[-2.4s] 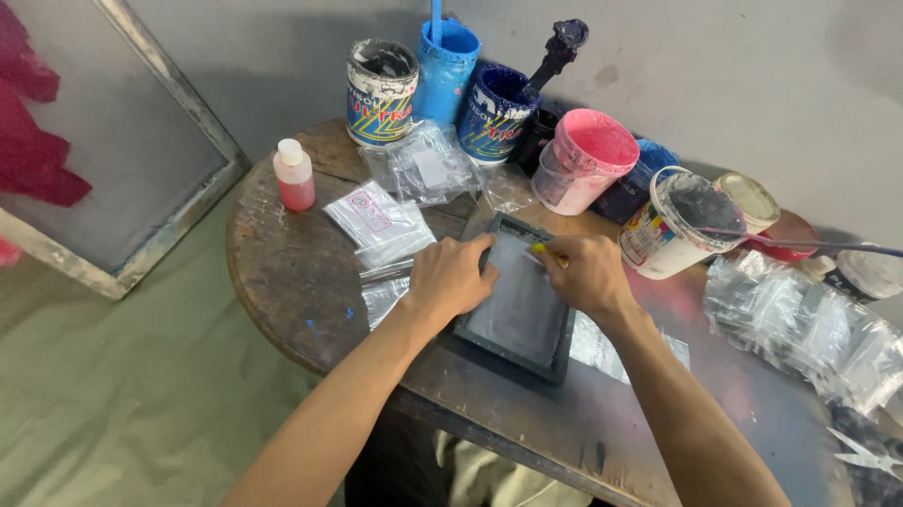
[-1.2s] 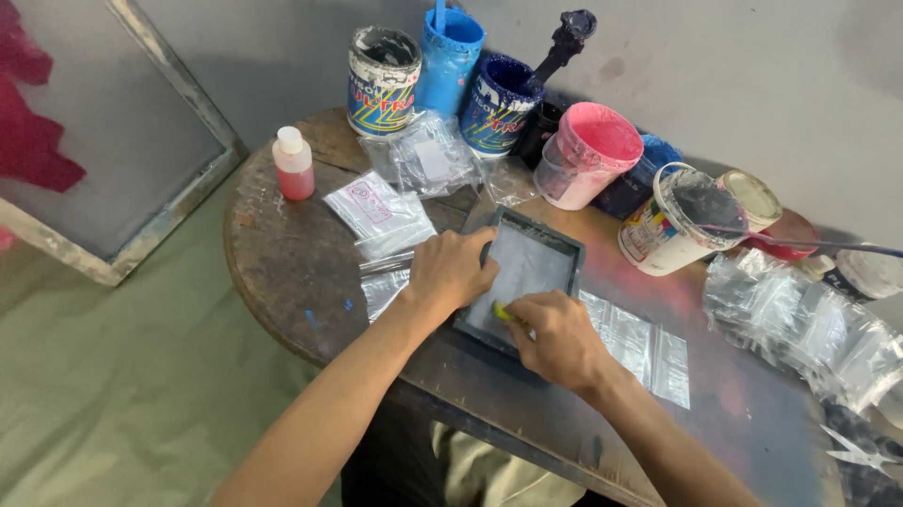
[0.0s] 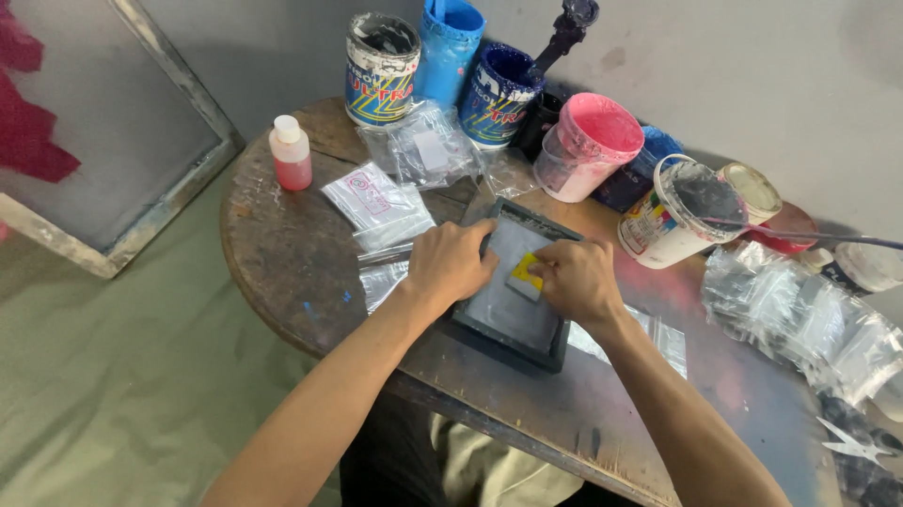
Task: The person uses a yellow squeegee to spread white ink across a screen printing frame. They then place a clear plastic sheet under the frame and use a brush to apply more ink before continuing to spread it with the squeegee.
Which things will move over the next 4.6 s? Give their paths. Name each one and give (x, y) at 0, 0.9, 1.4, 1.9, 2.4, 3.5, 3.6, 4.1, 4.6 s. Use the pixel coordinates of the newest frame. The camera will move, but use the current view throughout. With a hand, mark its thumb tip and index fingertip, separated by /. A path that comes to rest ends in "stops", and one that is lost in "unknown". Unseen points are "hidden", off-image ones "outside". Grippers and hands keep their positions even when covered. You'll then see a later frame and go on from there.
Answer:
yellow squeegee: (528, 275) (523, 306) (519, 272) (523, 251) (525, 308) (520, 308) (525, 289) (517, 307) (530, 302)
right hand: (533, 264)/(533, 255) (531, 313)/(530, 313) (526, 279)/(520, 281) (530, 255)/(530, 259) (534, 317)/(530, 315) (531, 310)/(530, 311) (538, 296)/(532, 295) (536, 313)/(539, 323) (539, 311)/(538, 307)

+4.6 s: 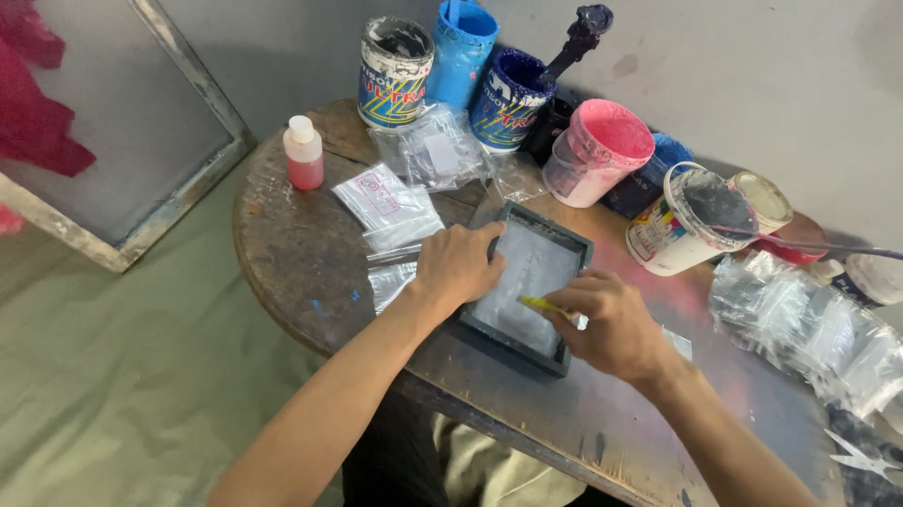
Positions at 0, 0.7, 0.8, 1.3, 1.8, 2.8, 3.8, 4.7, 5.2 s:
yellow squeegee: (539, 304) (540, 250) (529, 268) (539, 277) (544, 279) (527, 293) (541, 294) (578, 284) (566, 298)
right hand: (548, 314)/(547, 310) (547, 255)/(541, 254) (542, 273)/(533, 277) (553, 284)/(546, 282) (552, 283)/(547, 282) (530, 302)/(527, 296) (552, 300)/(544, 297) (580, 284)/(585, 263) (589, 301)/(574, 305)

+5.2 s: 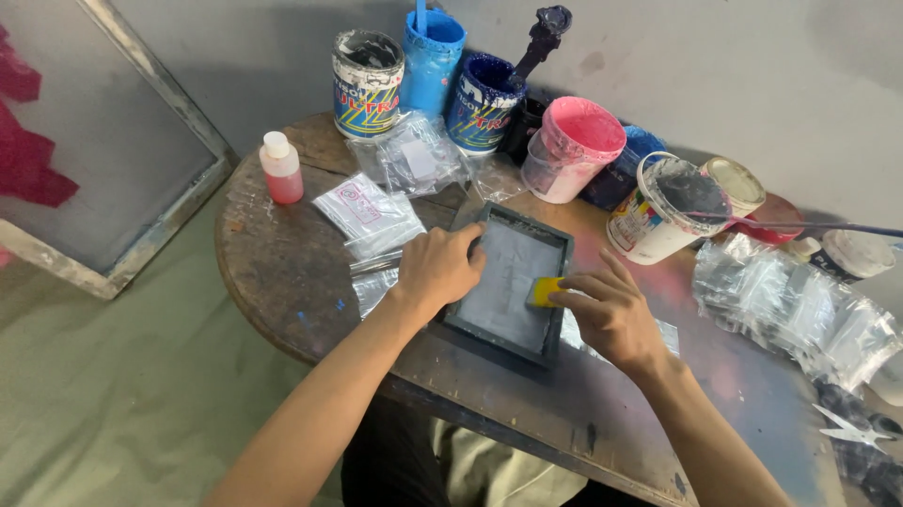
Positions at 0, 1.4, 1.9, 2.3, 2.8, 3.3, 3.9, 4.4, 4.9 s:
strip of clear plastic bags with dark print: (593, 338) (597, 324) (587, 321) (614, 334) (610, 334) (649, 345) (661, 358) (665, 359) (654, 355)
left hand: (475, 248)/(478, 230) (479, 248)/(467, 232) (473, 246)/(460, 231) (466, 241)/(451, 225) (463, 238)/(448, 221) (468, 239)/(453, 224) (479, 251)/(464, 236) (487, 249)/(465, 237) (560, 226)/(528, 209)
right hand: (570, 294)/(555, 299) (585, 330)/(580, 302) (591, 326)/(591, 301) (695, 334)/(688, 337) (678, 341)/(672, 345) (728, 349)/(732, 347) (783, 382)/(769, 360) (617, 302)/(618, 292) (620, 308)/(614, 289)

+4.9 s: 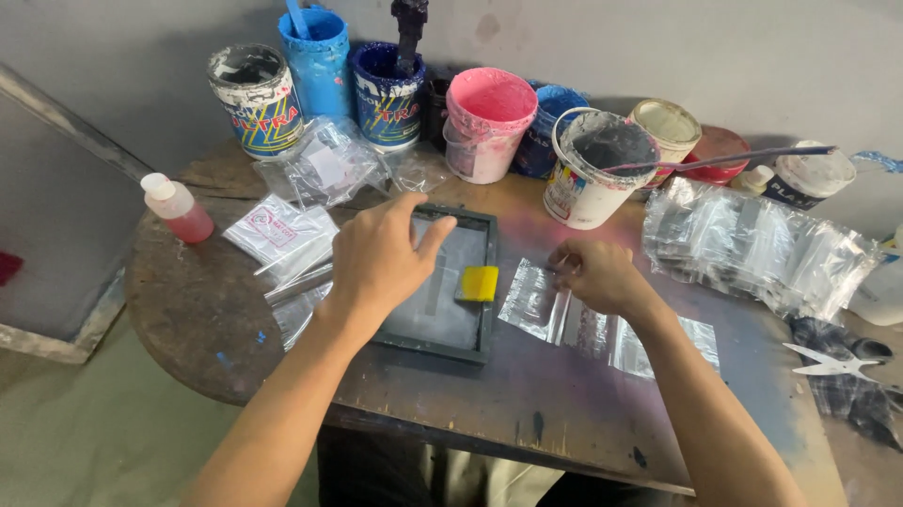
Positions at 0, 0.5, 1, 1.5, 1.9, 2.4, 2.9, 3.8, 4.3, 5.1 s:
strip of clear plastic bags with dark print: (600, 324) (593, 320) (590, 303) (596, 305) (636, 308) (690, 329) (815, 376) outside (739, 335) (719, 334)
strip of plain clear plastic bags: hidden hidden (575, 304) (578, 306) (588, 312) (589, 315) (596, 313) (580, 304) (590, 308) (590, 308)
left hand: (448, 215)/(420, 202) (512, 223)/(495, 206) (523, 251)/(527, 248) (526, 260)/(536, 225) (517, 245)/(533, 234) (577, 301)/(576, 290) (607, 342)/(592, 299) (613, 347)/(607, 294) (727, 275)/(689, 265) (682, 273)/(676, 271)
right hand: (560, 281)/(553, 262) (560, 274)/(549, 259) (566, 267)/(564, 255) (580, 264)/(576, 255) (661, 265)/(652, 262) (755, 296)/(746, 298) outside outside (737, 292)/(728, 262) (711, 288)/(710, 267)

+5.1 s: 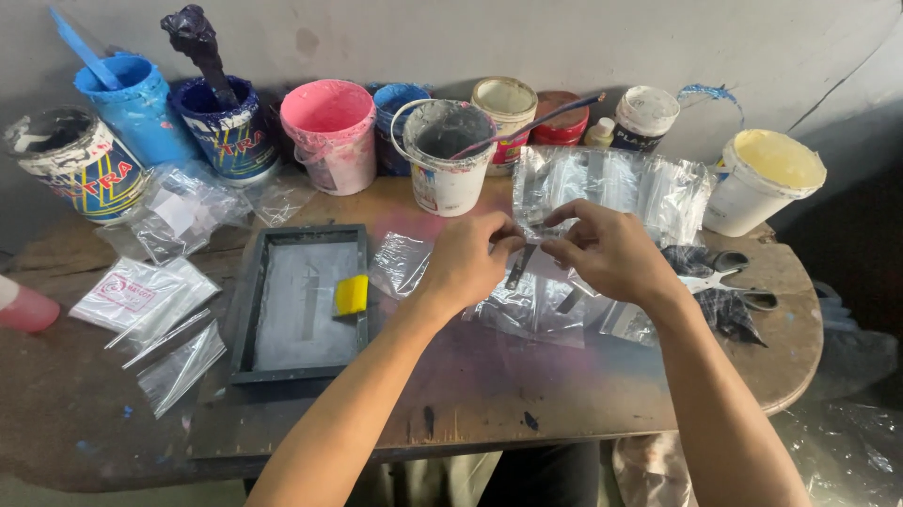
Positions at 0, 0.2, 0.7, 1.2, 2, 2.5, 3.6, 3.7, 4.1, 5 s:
strip of clear plastic bags with dark print: (562, 289) (566, 284) (566, 288) (574, 285) (631, 189) (622, 193) (609, 194) (609, 192) (620, 191) (638, 193)
left hand: (520, 240)/(519, 239) (510, 222)/(509, 225) (468, 215)/(473, 229) (468, 215)/(471, 230) (529, 158)/(536, 150) (522, 165)/(527, 158) (533, 184)/(534, 171) (533, 184)/(534, 172) (596, 181)/(597, 169) (636, 180)/(633, 167)
right hand: (544, 248)/(545, 228) (603, 227)/(579, 231) (671, 299)/(634, 274) (689, 295)/(685, 271) (734, 180)/(750, 164) (718, 187)/(719, 175) (676, 187)/(674, 179) (676, 180)/(676, 173) (667, 174)/(678, 158) (656, 195)/(656, 169)

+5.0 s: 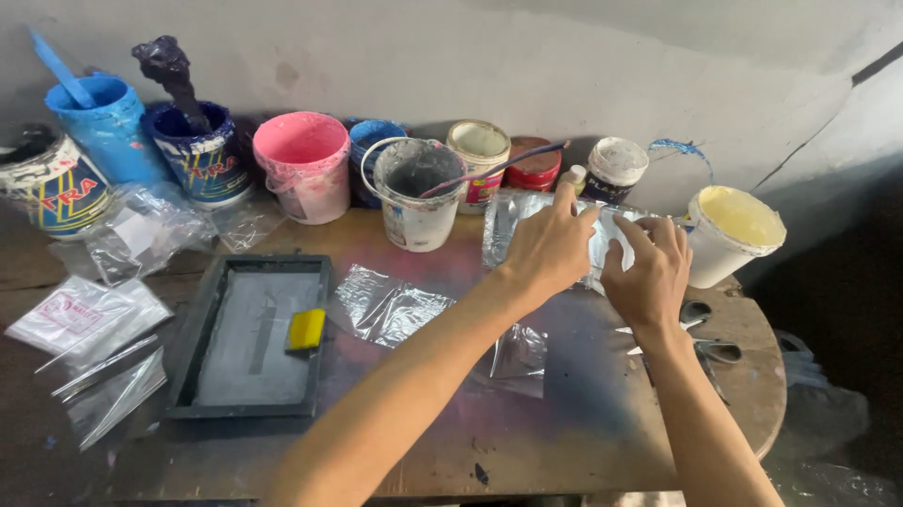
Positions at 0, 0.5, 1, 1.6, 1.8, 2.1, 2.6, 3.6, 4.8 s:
small dark screen printing frame: (258, 337) (258, 337) (279, 336) (310, 337) (414, 338) (514, 328) (501, 331) (499, 333) (451, 342)
strip of clear plastic bags with dark print: (595, 242) (563, 247) stops
strip of plain clear plastic bags: (430, 324) (430, 324) (430, 324) (430, 324) (327, 308) (385, 315) (326, 346) (326, 343) (313, 342)
left hand: (591, 231)/(590, 217) (345, 270)/(339, 283) (218, 329)/(208, 339) (225, 340)/(240, 342) (305, 331)/(319, 340) (386, 352)/(391, 311) (346, 388)/(315, 335) (414, 347)/(411, 323) (365, 341)/(359, 321)
right hand: (616, 245)/(616, 219) (446, 324)/(445, 313) (337, 365)/(357, 353) (379, 366)/(399, 356) (468, 370)/(475, 371) (568, 380)/(575, 376) (554, 374)/(564, 366) (551, 374)/(559, 364) (506, 373)/(513, 370)

